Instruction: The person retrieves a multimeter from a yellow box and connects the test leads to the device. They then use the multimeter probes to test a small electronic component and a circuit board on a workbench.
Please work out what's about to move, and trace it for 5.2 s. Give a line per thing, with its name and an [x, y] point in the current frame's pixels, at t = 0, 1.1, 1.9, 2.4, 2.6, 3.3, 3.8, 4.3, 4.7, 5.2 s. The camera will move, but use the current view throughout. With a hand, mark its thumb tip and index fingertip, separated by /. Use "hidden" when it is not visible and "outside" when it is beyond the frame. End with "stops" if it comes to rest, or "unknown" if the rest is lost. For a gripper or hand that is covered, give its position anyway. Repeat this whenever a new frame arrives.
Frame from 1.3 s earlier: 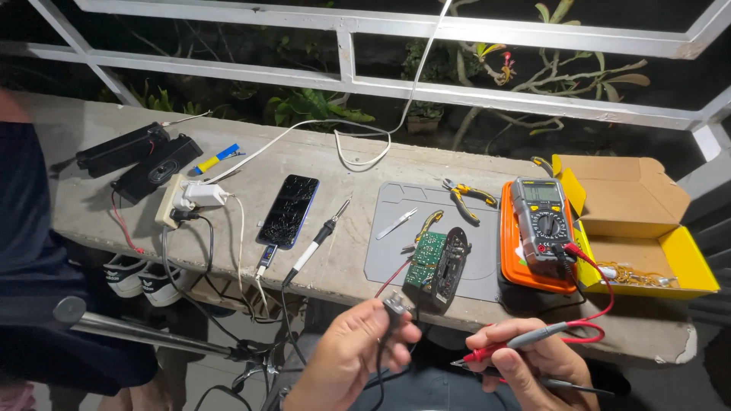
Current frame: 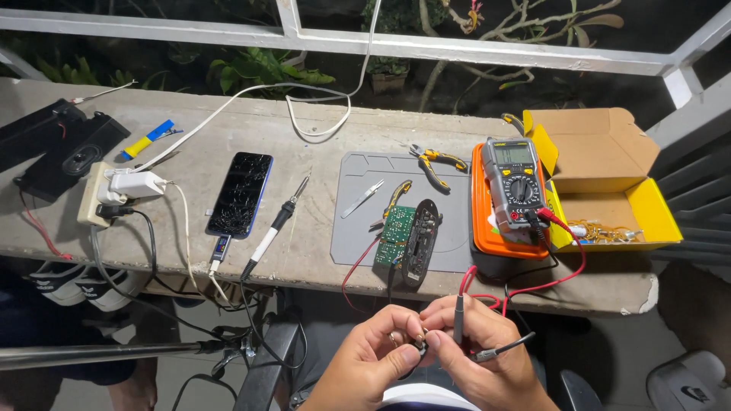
black power plug with cord: [417, 344] [416, 354] [422, 354] [426, 363] [427, 365] [425, 357] [400, 328] [379, 321] [374, 312] [374, 309]
red multimeter probe: [459, 322] [486, 343] [487, 350] [490, 341] [489, 339] [479, 338] [482, 324] [466, 303] [456, 310] [434, 326]
black multimeter probe: [485, 355] [507, 369] [510, 379] [513, 367] [511, 365] [499, 367] [508, 334] [506, 325] [506, 340] [479, 352]
left hand: [421, 348]/[421, 340] [429, 368]/[412, 337] [428, 367]/[416, 347] [436, 376]/[429, 347] [436, 377]/[433, 347] [429, 371]/[429, 344] [401, 339]/[402, 318] [369, 310]/[395, 306] [364, 304]/[392, 289] [389, 319]/[392, 295]
right hand: [431, 334]/[425, 334] [446, 348]/[442, 342] [455, 358]/[450, 351] [460, 353]/[451, 348] [457, 351]/[450, 350] [451, 347]/[442, 349] [473, 314]/[451, 303] [468, 308]/[461, 289] [454, 320]/[453, 297] [422, 337]/[422, 313]

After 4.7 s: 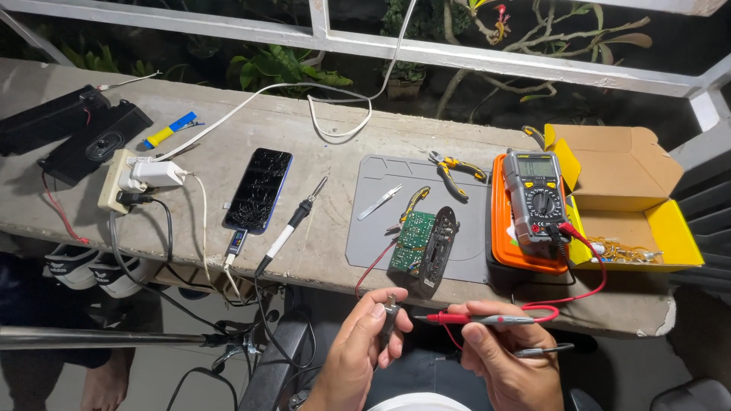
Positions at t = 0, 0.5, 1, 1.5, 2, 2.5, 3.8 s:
black power plug with cord: [388, 316] [389, 313] [375, 310] [333, 293] [353, 305] [354, 301] hidden
red multimeter probe: [471, 320] [447, 334] [428, 330] [379, 312] [395, 336] [389, 332] hidden
black multimeter probe: [521, 353] [493, 363] [476, 365] [547, 353] [509, 326] [505, 316] [506, 272]
left hand: [379, 307]/[406, 294] [404, 324]/[407, 300] [387, 310]/[392, 300] [345, 289]/[354, 284] [366, 306]/[376, 299] [368, 305]/[379, 297] unknown
right hand: [468, 329]/[468, 306] [435, 344]/[436, 320] [426, 349]/[422, 319] [570, 350]/[520, 342] [564, 303]/[506, 319] [502, 314]/[486, 308] [485, 270]/[481, 263]

